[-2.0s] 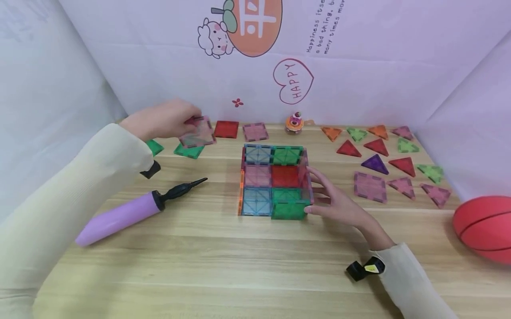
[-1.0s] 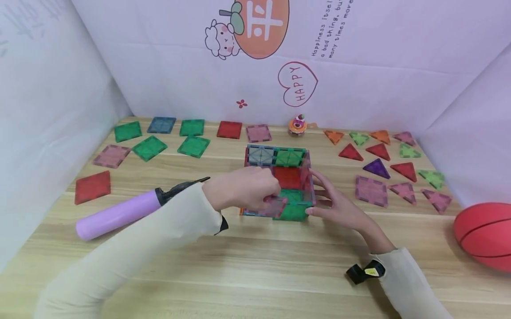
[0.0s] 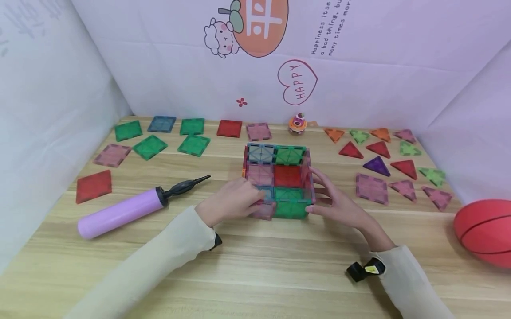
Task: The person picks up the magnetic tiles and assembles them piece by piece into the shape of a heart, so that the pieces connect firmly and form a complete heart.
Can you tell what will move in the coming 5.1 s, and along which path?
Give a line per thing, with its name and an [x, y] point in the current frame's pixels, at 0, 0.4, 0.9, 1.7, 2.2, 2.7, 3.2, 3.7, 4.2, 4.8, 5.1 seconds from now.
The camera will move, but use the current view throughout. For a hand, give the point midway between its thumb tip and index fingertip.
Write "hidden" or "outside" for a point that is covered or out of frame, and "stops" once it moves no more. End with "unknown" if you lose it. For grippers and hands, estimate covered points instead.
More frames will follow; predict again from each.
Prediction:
pinkish-purple square magnetic tile: [372, 189] [372, 189] [372, 189] [372, 189] [372, 189] [366, 187] [367, 189] [362, 189] [366, 190] [330, 159] [290, 157]
left hand: [265, 205] [265, 202] [255, 186] [250, 188] stops
right hand: [315, 187] [310, 190] [310, 190] [305, 189] [323, 187] [357, 188] [365, 192] [357, 192] [362, 189] [328, 157] [291, 156]

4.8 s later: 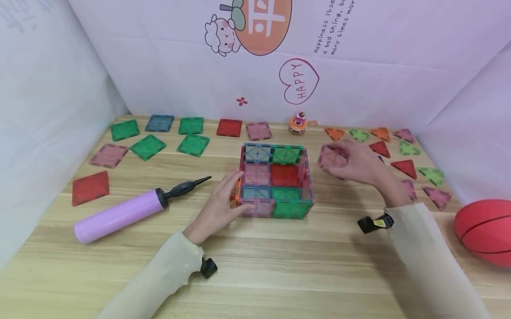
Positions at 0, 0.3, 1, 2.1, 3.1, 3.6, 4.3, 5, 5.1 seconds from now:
pinkish-purple square magnetic tile: [333, 159] [293, 157] [296, 161] [290, 158] [294, 156] stops
red square magnetic tile: [90, 188] [90, 188] [90, 188] [90, 188] [90, 188] [96, 186] [126, 148] [261, 151] [264, 153]
left hand: [253, 189] [253, 189] [253, 188] [253, 188] [137, 151] [102, 188] [129, 152] [262, 153] [266, 155]
right hand: [330, 158] [294, 157] [300, 159] [295, 156] stops

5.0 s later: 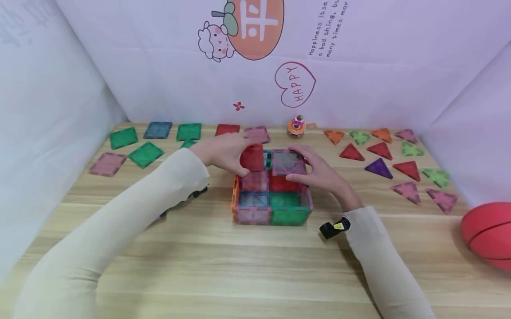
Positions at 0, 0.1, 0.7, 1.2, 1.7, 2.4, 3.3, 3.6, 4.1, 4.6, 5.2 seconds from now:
green square magnetic tile: [145, 155] [145, 155] [145, 155] [145, 155] [150, 154] [164, 136] [256, 167] [287, 187] [296, 193] [291, 191] [291, 191]
left hand: [258, 158] [262, 160] [256, 155] [182, 142] [159, 151] [173, 133] [265, 164] [295, 184] [305, 192] [274, 170] [201, 147]
right hand: [292, 160] [292, 160] [292, 160] [292, 160] [292, 159] [292, 159] [298, 151] stops

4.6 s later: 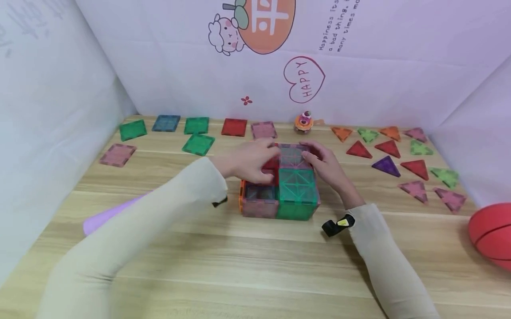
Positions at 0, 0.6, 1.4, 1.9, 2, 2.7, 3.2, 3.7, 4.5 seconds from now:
pink square magnetic tile: [260, 209] [260, 209] [260, 209] [260, 209] [260, 209] [260, 209] [260, 209] [260, 209] [239, 188]
pinkish-purple square magnetic tile: [295, 157] [295, 157] [295, 157] [295, 157] [295, 157] [295, 157] [295, 157] [295, 157] [269, 141]
red square magnetic tile: [271, 162] [271, 162] [271, 162] [271, 162] [271, 162] [271, 162] [271, 162] [271, 162] [235, 141]
green square magnetic tile: [298, 186] [298, 186] [298, 186] [298, 186] [298, 186] [298, 186] [298, 186] [298, 186] [271, 164]
green square magnetic tile: [199, 144] [202, 143] [204, 151] [204, 149] [205, 147] [259, 169] [266, 188] [264, 186] [241, 164]
multicolored magnetic tile box: [279, 181] [279, 181] [279, 181] [279, 181] [279, 181] [279, 181] [279, 181] [279, 181] [255, 163]
left hand: [282, 165] [209, 141] [208, 150] [210, 146] [212, 144] [266, 170] [275, 189] [268, 189] [242, 166]
right hand: [306, 147] [306, 147] [307, 148] [307, 148] [308, 148] [307, 148] [307, 147] [313, 165] [286, 160]

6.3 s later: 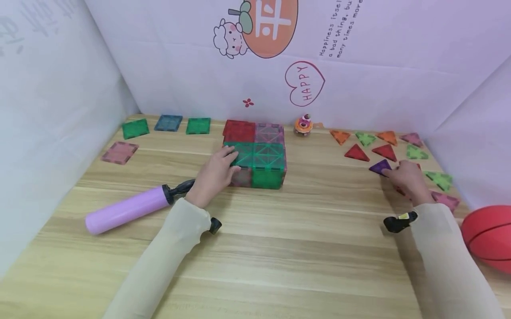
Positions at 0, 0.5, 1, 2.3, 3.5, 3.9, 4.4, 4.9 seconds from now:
purple triangular magnetic tile: hidden [379, 168] [375, 167] [330, 169] [283, 206] [273, 208] [271, 210] [269, 210]
left hand: [244, 160] [245, 162] [246, 163] [237, 163] [263, 188] [275, 207] [273, 212] [272, 212]

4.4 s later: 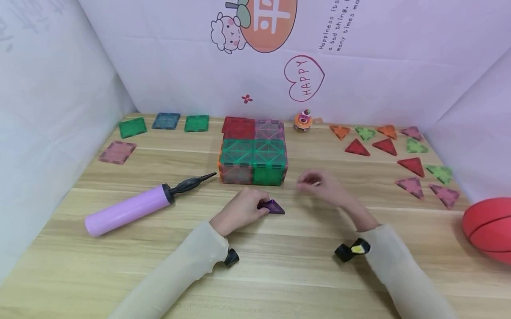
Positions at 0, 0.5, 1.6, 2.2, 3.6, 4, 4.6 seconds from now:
red triangular magnetic tile: [357, 148] [352, 147] [327, 177] [290, 206] stops
pink triangular magnetic tile: [411, 186] [411, 186] [411, 186] [411, 186] [407, 187] [408, 187] [370, 191]
right hand: [303, 183] [357, 149] [334, 172] [297, 205] [407, 176] [413, 188] [370, 194]

